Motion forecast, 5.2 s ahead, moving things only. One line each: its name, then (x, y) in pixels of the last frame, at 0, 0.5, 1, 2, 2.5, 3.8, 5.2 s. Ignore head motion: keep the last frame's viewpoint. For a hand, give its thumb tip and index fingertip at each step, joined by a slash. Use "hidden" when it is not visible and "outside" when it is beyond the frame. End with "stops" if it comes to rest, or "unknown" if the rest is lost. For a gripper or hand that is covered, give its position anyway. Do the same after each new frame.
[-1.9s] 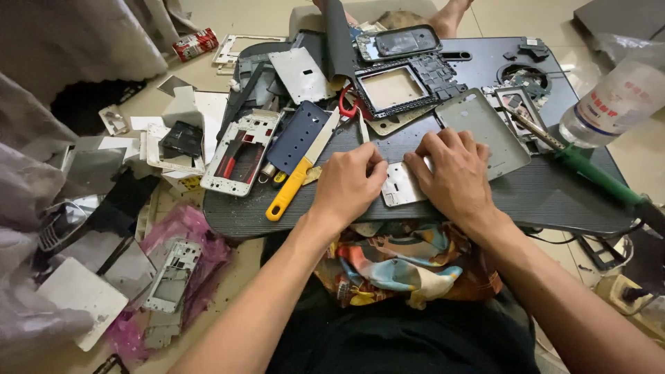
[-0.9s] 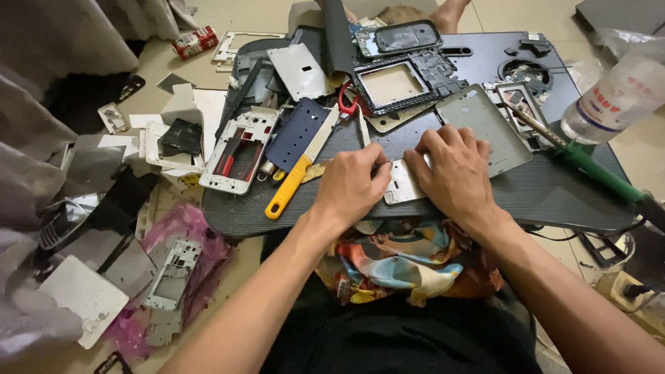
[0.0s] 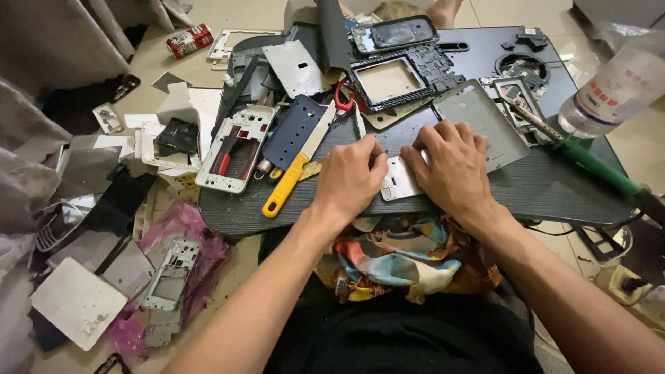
left hand: (383, 155)/(378, 164) (381, 155)/(376, 162) (384, 157)/(378, 164) (382, 157)/(376, 165) (380, 156)/(376, 163) (382, 144)/(379, 150) (392, 143)/(384, 146)
right hand: (404, 149)/(422, 151) (405, 149)/(422, 151) (406, 149)/(422, 151) (405, 151)/(422, 152) (404, 149)/(421, 152) (388, 184)/(425, 160) (388, 186)/(420, 161)

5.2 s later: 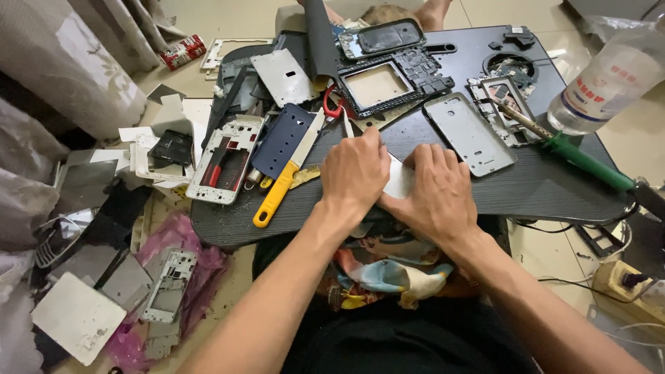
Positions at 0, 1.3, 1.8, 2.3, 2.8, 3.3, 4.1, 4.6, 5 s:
left hand: (381, 149)/(374, 152) (376, 150)/(373, 157) (382, 154)/(374, 158) (377, 152)/(367, 158) (373, 157)/(368, 163) (378, 161)/(367, 166) (379, 159)/(371, 163) stops

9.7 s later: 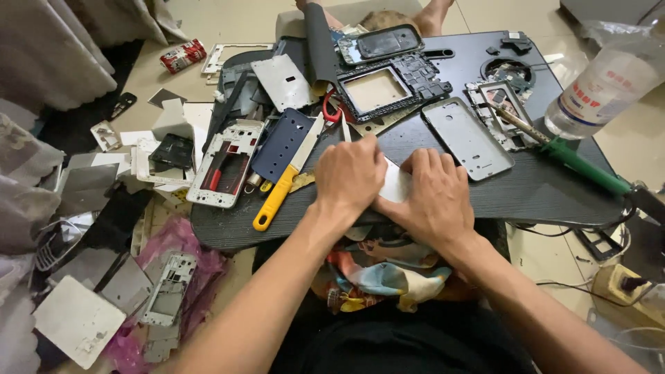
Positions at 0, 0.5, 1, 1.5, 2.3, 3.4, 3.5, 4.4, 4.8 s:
silver metal phone plate: (398, 184) (398, 183) (396, 181) (392, 172) (385, 168) (386, 175) (387, 179) stops
left hand: (380, 156)/(372, 160) (376, 158)/(367, 162) (376, 162)/(366, 166) (358, 145)/(357, 155) (358, 150)/(350, 147) (357, 155)/(359, 154) (361, 159)/(363, 157) (366, 168)/(362, 171) (365, 167)/(361, 170)
right hand: (370, 195)/(407, 170) (369, 194)/(408, 172) (367, 193)/(407, 170) (371, 188)/(404, 161) (367, 183)/(385, 152) (365, 197)/(378, 168) (365, 202)/(375, 167) (362, 209)/(375, 159) (361, 209)/(375, 159)

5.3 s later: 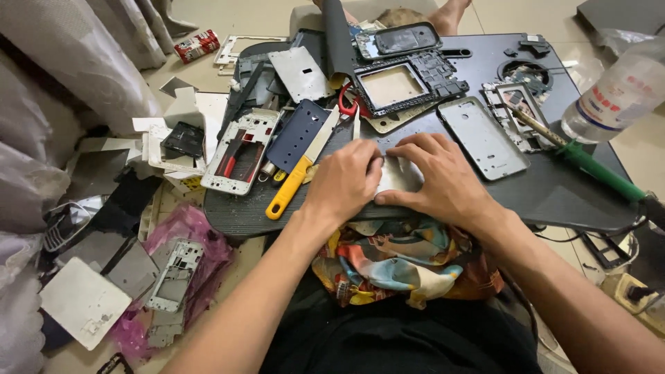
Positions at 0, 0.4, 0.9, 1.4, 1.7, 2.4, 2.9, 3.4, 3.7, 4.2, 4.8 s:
right hand: (376, 199)/(388, 151) (375, 199)/(387, 150) (374, 199)/(387, 150) (372, 200)/(387, 151) (373, 201)/(388, 153) (375, 200)/(387, 150) (374, 199)/(387, 152) (373, 200)/(387, 151) (374, 200)/(387, 152) (372, 203)/(386, 155) (376, 194)/(388, 135)

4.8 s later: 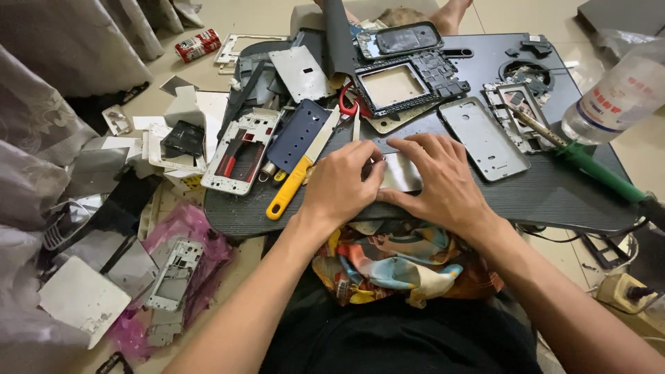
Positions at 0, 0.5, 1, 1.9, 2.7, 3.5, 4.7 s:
left hand: (381, 166)/(376, 165) (391, 174)/(392, 165) (388, 172)/(387, 163) (380, 157)/(379, 158) (372, 155)/(368, 161) (376, 160)/(369, 165) (376, 168)/(367, 173)
right hand: (377, 196)/(389, 138) (395, 174)/(391, 152) (397, 168)/(401, 168) (386, 179)/(394, 151) (374, 192)/(395, 144) stops

